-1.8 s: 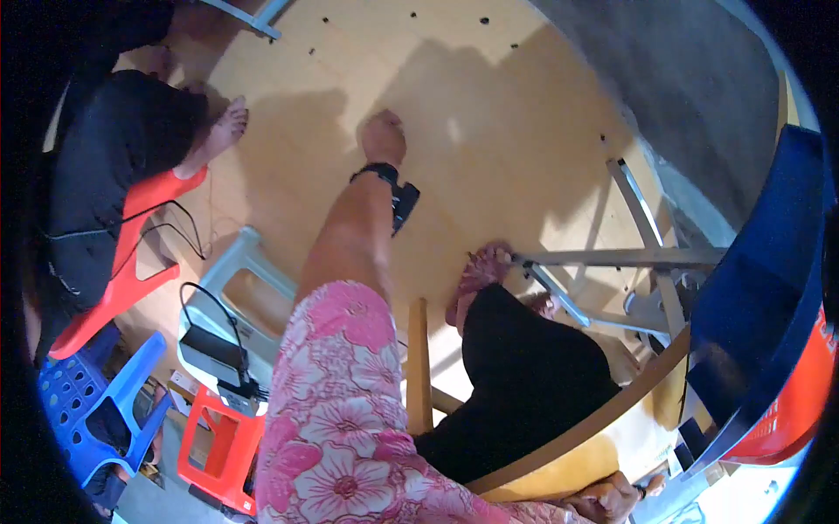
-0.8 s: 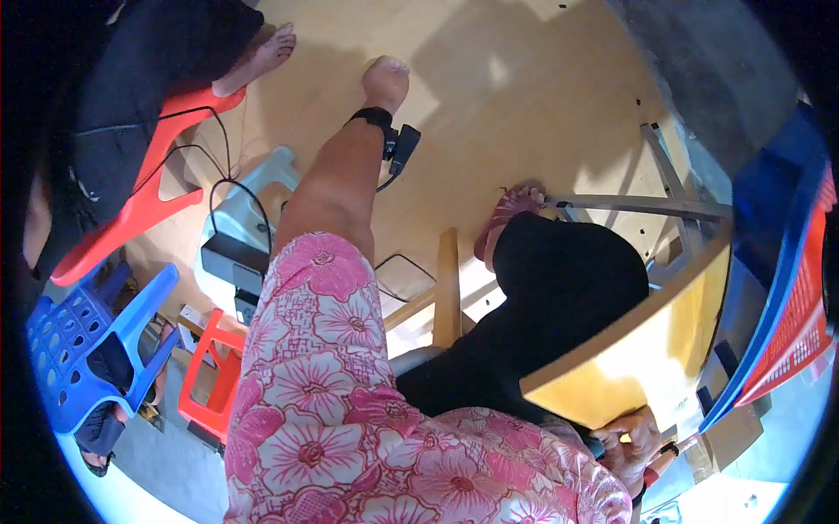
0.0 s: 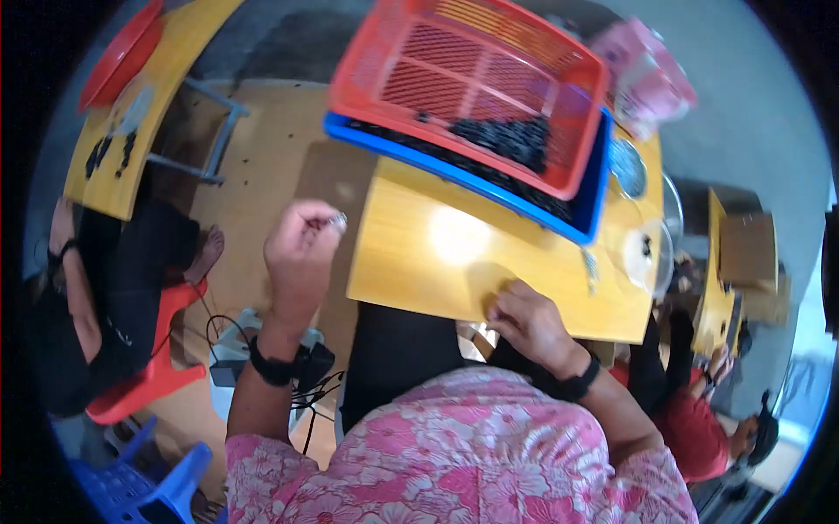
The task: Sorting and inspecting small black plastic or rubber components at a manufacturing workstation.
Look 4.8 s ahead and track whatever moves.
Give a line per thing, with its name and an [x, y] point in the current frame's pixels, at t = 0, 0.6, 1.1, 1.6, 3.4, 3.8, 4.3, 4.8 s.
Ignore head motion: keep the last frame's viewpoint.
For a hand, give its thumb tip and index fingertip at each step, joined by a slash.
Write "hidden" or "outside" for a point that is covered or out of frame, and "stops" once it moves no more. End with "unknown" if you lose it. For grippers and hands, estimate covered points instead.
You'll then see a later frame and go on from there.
small metal spring: [338, 221] [457, 237] [538, 251] stops
left hand: [330, 223]/[328, 215] [536, 279]/[537, 272] [408, 241]/[404, 204] [370, 225]/[358, 220] [377, 224]/[362, 178] [458, 193]/[475, 159] [468, 192]/[470, 169] [500, 148]/[504, 132]
right hand: [492, 326]/[501, 315] [584, 338]/[587, 331] [622, 305]/[646, 298] [621, 294]/[640, 289] [632, 311]/[647, 301] [577, 311]/[580, 303] [565, 304]/[567, 295] [574, 306]/[574, 300]

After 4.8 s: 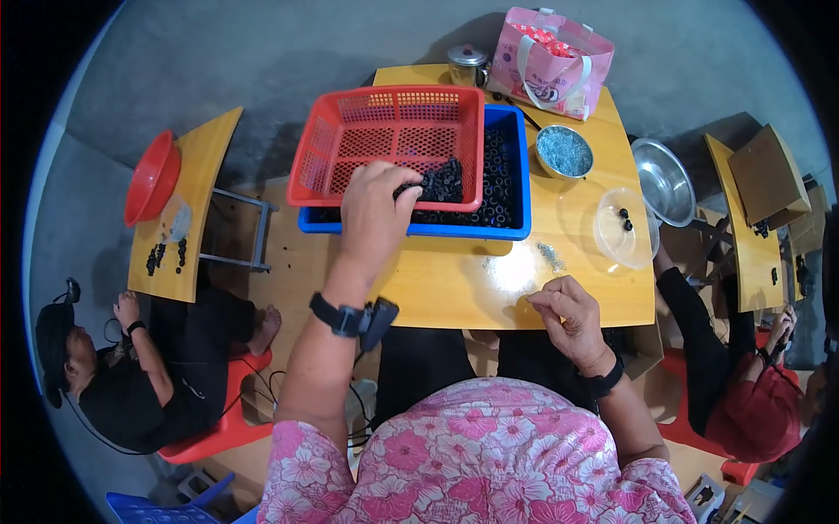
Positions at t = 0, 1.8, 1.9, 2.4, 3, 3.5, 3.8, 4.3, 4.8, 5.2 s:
red plastic mesh basket: [391, 149] [385, 149] [386, 148] [367, 121] stops
black plastic ring: hidden hidden hidden hidden hidden hidden hidden [503, 250] [486, 328] [462, 317]
left hand: [412, 193]/[410, 179] [500, 258]/[511, 217] [501, 257]/[514, 216] [506, 254]/[511, 232] [491, 234]/[497, 205] [486, 205]/[493, 183] [477, 205]/[482, 196] [499, 261]/[506, 239] [480, 334]/[485, 298] [456, 321]/[459, 302]
right hand: [542, 305]/[535, 299] [466, 173]/[473, 173] [465, 174]/[470, 176] [443, 164]/[444, 159] [478, 165]/[477, 143] [573, 254]/[569, 238] [588, 270]/[584, 257] [572, 281]/[569, 262] [490, 342]/[479, 321] [500, 299]/[495, 286]

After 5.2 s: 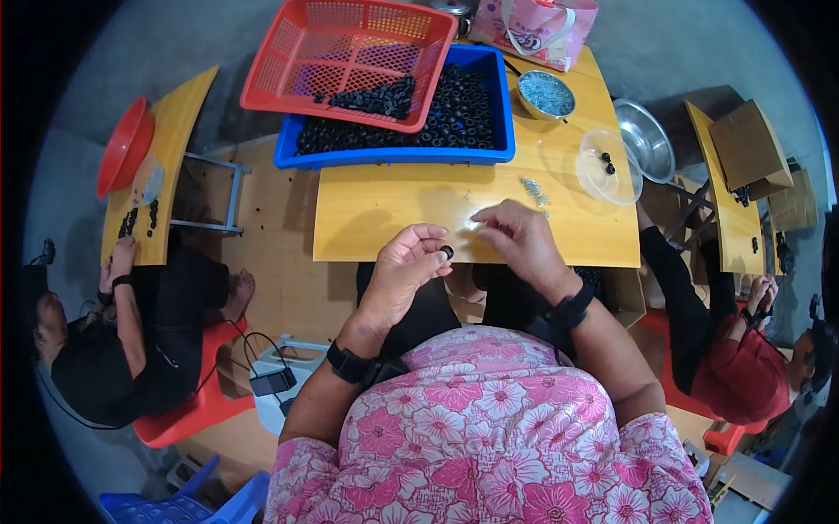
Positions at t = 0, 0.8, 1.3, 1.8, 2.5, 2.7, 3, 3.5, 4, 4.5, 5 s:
black plastic ring: [446, 252] [438, 247] [443, 246] [452, 248] [457, 254] [457, 248] [455, 247] [444, 229] stops
small metal spring: [467, 195] [466, 203] [464, 214] [453, 236] [457, 242] [457, 236] hidden hidden hidden hidden hidden
left hand: [439, 255]/[442, 236] [432, 249]/[434, 234] [439, 250]/[439, 231] [450, 253]/[450, 230] [453, 261]/[452, 238] [455, 257]/[451, 234] [456, 254]/[453, 232] [443, 235]/[444, 223] stops
right hand: [484, 234]/[479, 220] [478, 206]/[477, 201] [477, 213]/[474, 208] [464, 246]/[460, 234] [467, 254]/[460, 238] [463, 244]/[458, 232] [460, 238]/[458, 231] [438, 130]/[431, 122] [408, 118]/[411, 120] [412, 116]/[411, 117] [417, 116]/[410, 118]

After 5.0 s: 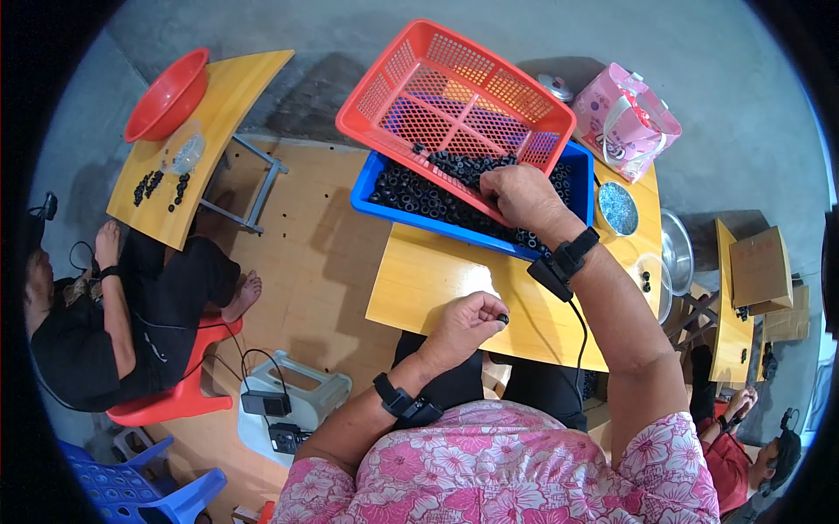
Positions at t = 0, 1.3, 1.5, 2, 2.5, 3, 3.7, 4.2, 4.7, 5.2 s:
black plastic ring: [502, 318] [502, 319] [501, 319] [501, 317] [499, 315] [517, 345] [533, 367] [525, 362] stops
small black plastic insert: hidden hidden hidden hidden [512, 184] [565, 329] [556, 362] [537, 361] stops
left hand: [499, 325]/[503, 314] [498, 326]/[502, 313] [498, 326]/[502, 313] [498, 326]/[503, 312] [496, 322]/[499, 309] [514, 351]/[516, 338] [529, 375]/[530, 358] [521, 369]/[523, 354] [522, 369]/[523, 354] [519, 366]/[520, 347]
right hand: [503, 197]/[495, 195] [503, 199]/[498, 198] [506, 200]/[501, 199] [505, 199]/[498, 195] [523, 193]/[515, 183] [565, 336]/[567, 325] [560, 370]/[558, 354] [541, 369]/[540, 353] [540, 369]/[539, 358] [531, 372]/[533, 360]

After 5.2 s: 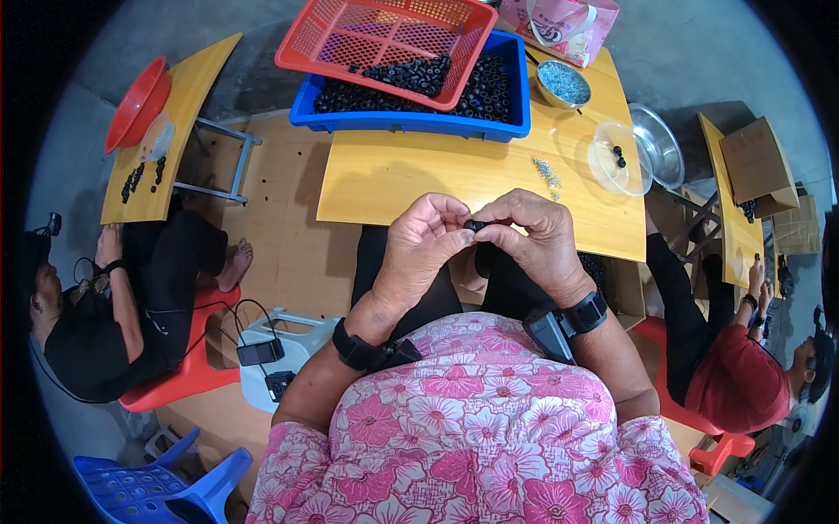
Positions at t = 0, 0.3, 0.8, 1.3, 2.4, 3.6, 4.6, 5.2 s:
black plastic ring: [471, 225] [472, 227] [471, 226] [470, 226] [485, 222] [478, 208] stops
small black plastic insert: [480, 225] [493, 215] [490, 217] [484, 222] [496, 218] [487, 206] [488, 213] [482, 214]
left hand: [469, 234]/[465, 213] [471, 235]/[465, 213] [468, 235]/[465, 215] [467, 235]/[464, 215] [485, 232]/[481, 209] [475, 218]/[472, 195] [475, 221]/[473, 205] [473, 222]/[472, 204]
right hand: [482, 237]/[479, 222] [498, 222]/[491, 209] [500, 220]/[490, 208] [492, 224]/[482, 211] [502, 220]/[492, 210] [493, 212]/[485, 200] [498, 208]/[475, 208] [496, 209]/[476, 219]

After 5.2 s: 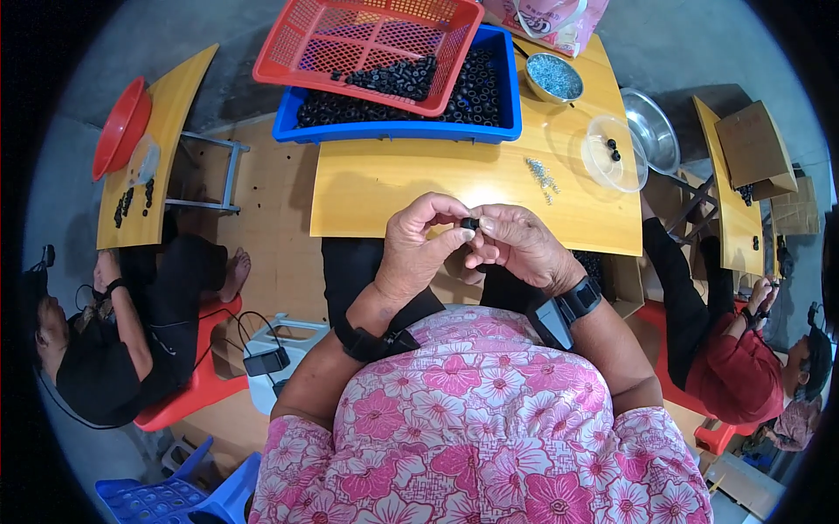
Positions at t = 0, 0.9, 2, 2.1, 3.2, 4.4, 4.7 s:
black plastic ring: [468, 224] [468, 218] [472, 210] [477, 209] hidden [467, 203] [477, 207]
small black plastic insert: [475, 224] [469, 218] [480, 210] [484, 209] hidden hidden [479, 207]
left hand: [466, 232]/[464, 215] [485, 236]/[478, 193] [468, 220]/[473, 202] [472, 221]/[477, 201] [447, 207]/[457, 195] [481, 211]/[478, 193] [493, 223]/[487, 183]
right hand: [488, 220]/[468, 230] [475, 230]/[467, 208] [493, 202]/[472, 216] [496, 200]/[476, 215] [465, 198]/[455, 209] [476, 205]/[462, 206] [481, 219]/[473, 199]

